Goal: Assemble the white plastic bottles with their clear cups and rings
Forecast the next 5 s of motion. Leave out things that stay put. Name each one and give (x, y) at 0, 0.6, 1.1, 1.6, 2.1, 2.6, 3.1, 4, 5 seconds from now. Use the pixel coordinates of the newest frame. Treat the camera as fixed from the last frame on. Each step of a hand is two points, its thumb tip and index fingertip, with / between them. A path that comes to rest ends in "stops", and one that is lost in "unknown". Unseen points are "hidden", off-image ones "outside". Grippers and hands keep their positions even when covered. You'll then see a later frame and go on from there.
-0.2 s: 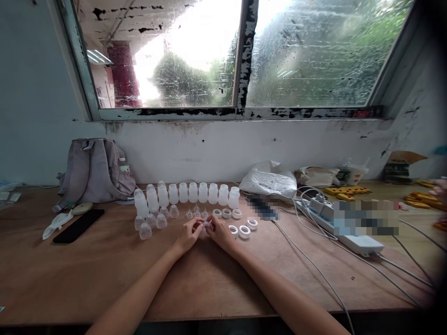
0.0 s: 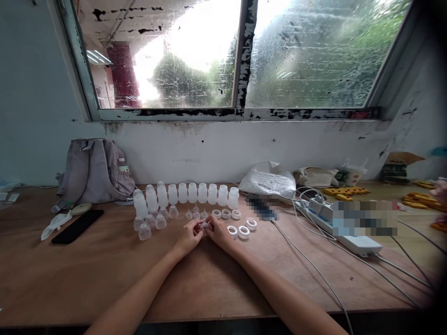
white plastic bottle: (172, 195) (172, 195) (172, 195) (172, 195) (172, 195) (172, 195) (174, 192) (193, 220) (192, 222)
white screw ring: (205, 226) (204, 225) (205, 225) (205, 227) (196, 224) (196, 225) (196, 225) (206, 219) (203, 219)
left hand: (203, 231)/(205, 223) (201, 231)/(205, 225) (201, 233)/(205, 227) (202, 233)/(205, 227) (190, 222)/(197, 218) (177, 202)/(177, 194) (180, 193)/(180, 192) (192, 225)/(193, 213) (189, 226)/(194, 214)
right hand: (207, 228)/(206, 224) (207, 227)/(207, 220) (207, 228)/(207, 221) (207, 229)/(205, 224) (204, 223)/(202, 223) (206, 224)/(206, 228) (206, 224)/(205, 227) (212, 216)/(210, 218) (208, 218)/(209, 219)

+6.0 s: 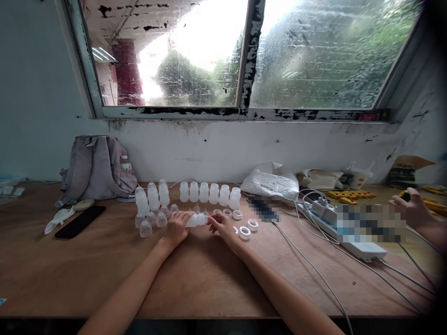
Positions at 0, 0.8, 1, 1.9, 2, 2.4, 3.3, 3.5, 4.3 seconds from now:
white plastic bottle: (193, 221) (194, 227) (192, 231) (200, 228) (197, 227) (194, 229) (195, 219) (199, 220) (208, 217)
white screw ring: (204, 219) (205, 222) (205, 222) (211, 226) (208, 224) (205, 225) (201, 210) (201, 206) (195, 210)
clear silicone nipple: hidden hidden hidden hidden hidden hidden (203, 207) (201, 201) (190, 206)
left hand: (189, 224)/(195, 213) (200, 235)/(201, 222) (201, 234)/(201, 228) (203, 238)/(205, 221) (203, 236)/(205, 220) (197, 237)/(200, 219) (201, 225)/(199, 210) (198, 221)/(200, 209) (165, 215)/(165, 212)
right hand: (209, 217)/(211, 220) (210, 218)/(206, 215) (211, 219)/(207, 215) (213, 213)/(213, 221) (212, 219)/(209, 216) (206, 232)/(203, 218) (205, 219)/(206, 215) (202, 224)/(203, 219) (210, 215)/(211, 212)

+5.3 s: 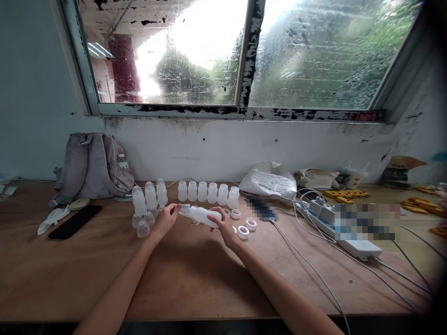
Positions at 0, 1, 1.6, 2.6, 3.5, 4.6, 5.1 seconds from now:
white plastic bottle: (206, 217) (205, 235) (200, 223) (162, 193) (172, 192) stops
white screw ring: (191, 212) (190, 228) (190, 211) hidden (171, 184) stops
clear silicone nipple: (186, 210) (184, 225) (187, 205) hidden hidden hidden hidden
clear dome cup: (183, 210) (183, 225) (187, 205) hidden (171, 180) stops
white screw ring: (234, 230) (234, 230) (234, 230) (234, 230) (226, 225) (210, 225) (207, 227)
clear silicone nipple: hidden (196, 218) (196, 218) (196, 218) (197, 218) (204, 228) (204, 230)
left hand: (180, 206)/(182, 210) (180, 217)/(186, 225) (186, 197)/(188, 201) (175, 177)/(173, 180) (198, 218)/(196, 215) (198, 219)/(199, 222) (201, 224)/(203, 225)
right hand: (210, 215)/(210, 213) (205, 238)/(204, 229) (198, 231)/(202, 216) (199, 233)/(197, 223) (222, 219)/(223, 219) (209, 235)/(204, 221) (208, 236)/(204, 226)

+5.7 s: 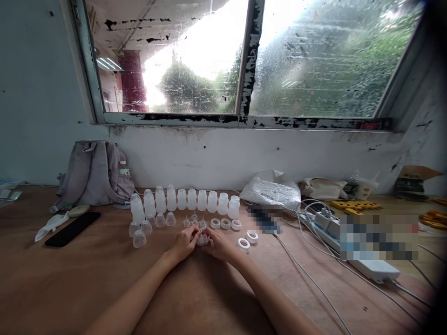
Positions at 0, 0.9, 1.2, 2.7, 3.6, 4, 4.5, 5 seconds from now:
white plastic bottle: (182, 199) (182, 199) (182, 199) (163, 197) (179, 236) (182, 235) stops
white screw ring: (203, 238) (205, 235) (205, 233) (173, 215) (182, 225) stops
clear silicone nipple: (202, 236) (204, 233) (203, 232) (171, 216) hidden hidden hidden hidden
left hand: (200, 235)/(201, 236) (202, 243)/(204, 233) (202, 247)/(205, 234) (175, 213)/(173, 213) (184, 219)/(184, 222) (185, 219)/(186, 224) (182, 218)/(181, 214) (185, 223)/(184, 215)
right hand: (205, 248)/(203, 237) (208, 233)/(209, 229) (209, 233)/(210, 228) (185, 199)/(187, 198) (194, 238)/(195, 222) (198, 237)/(195, 221) stops

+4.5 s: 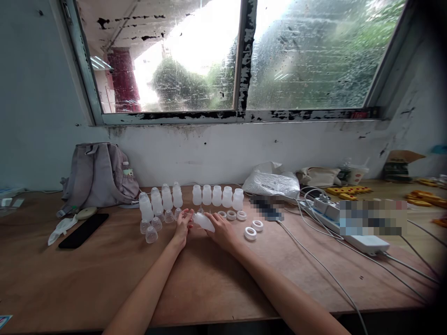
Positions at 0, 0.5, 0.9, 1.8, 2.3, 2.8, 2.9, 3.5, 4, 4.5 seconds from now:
white plastic bottle: (206, 223) (207, 223) (207, 222) (201, 232) (203, 240) (207, 230) (204, 229) (203, 228) (203, 230) (205, 235)
white screw ring: (195, 218) (196, 218) (197, 217) (198, 222) (197, 226) (199, 217) (195, 222) (190, 221) (190, 225) (192, 229)
clear silicone nipple: hidden hidden hidden hidden hidden (195, 210) (190, 217) (185, 219) (184, 222) (186, 226)
clear dome cup: (152, 234) (152, 234) (152, 234) (152, 234) (152, 234) (152, 233) (155, 231) (182, 219) (183, 222) (186, 226)
left hand: (192, 213)/(189, 209) (195, 217)/(192, 210) (195, 215)/(192, 211) (199, 216)/(199, 220) (200, 219)/(199, 222) (157, 228)/(154, 225) (158, 225)/(155, 224) (184, 216)/(184, 215) (183, 218)/(184, 217) (188, 222)/(190, 225)
right hand: (208, 230)/(204, 214) (209, 230)/(205, 215) (210, 229)/(206, 214) (201, 238)/(200, 223) (198, 240)/(202, 222) (202, 232)/(205, 219) (201, 235)/(202, 219) (203, 237)/(202, 221) (202, 238)/(200, 224) (201, 241)/(200, 228)

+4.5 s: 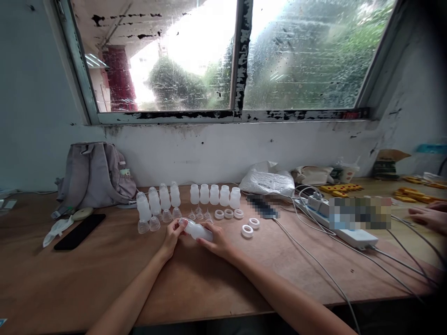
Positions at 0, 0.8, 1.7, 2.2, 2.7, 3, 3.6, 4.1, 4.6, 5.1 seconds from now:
white plastic bottle: (203, 234) (204, 232) (201, 224) (195, 226) (183, 196) stops
white screw ring: (190, 227) (194, 222) (201, 214) (195, 211) (183, 187) stops
clear silicone nipple: (184, 224) (188, 218) (200, 209) hidden hidden hidden hidden hidden hidden hidden
clear dome cup: (184, 224) (188, 218) (200, 210) (195, 206) (183, 183) stops
clear dome cup: (143, 227) (143, 227) (143, 227) (143, 227) (141, 223) (158, 222) (162, 223) (166, 223) stops
white screw ring: (219, 214) (219, 214) (219, 214) (219, 214) (219, 214) (219, 214) (219, 214) (219, 214) (219, 215) (209, 221)
clear silicone nipple: hidden hidden hidden hidden (207, 221) (207, 221) (207, 221) (207, 222) (202, 229) (202, 229)
left hand: (186, 221)/(188, 223) (192, 217)/(192, 218) (204, 232)/(201, 220) (199, 234)/(197, 223) (158, 209)/(158, 211) (162, 212)/(162, 216) (171, 212)/(171, 213) (190, 225)/(192, 227) (190, 227)/(193, 229) (191, 229)/(194, 230)
right hand: (199, 239)/(198, 226) (201, 238)/(202, 224) (200, 239)/(200, 214) (193, 210)/(194, 205) (183, 184)/(184, 179) (183, 183)/(184, 180) (198, 191)/(197, 190) (209, 221)/(210, 219) (217, 217)/(215, 214) (205, 224)/(205, 217)

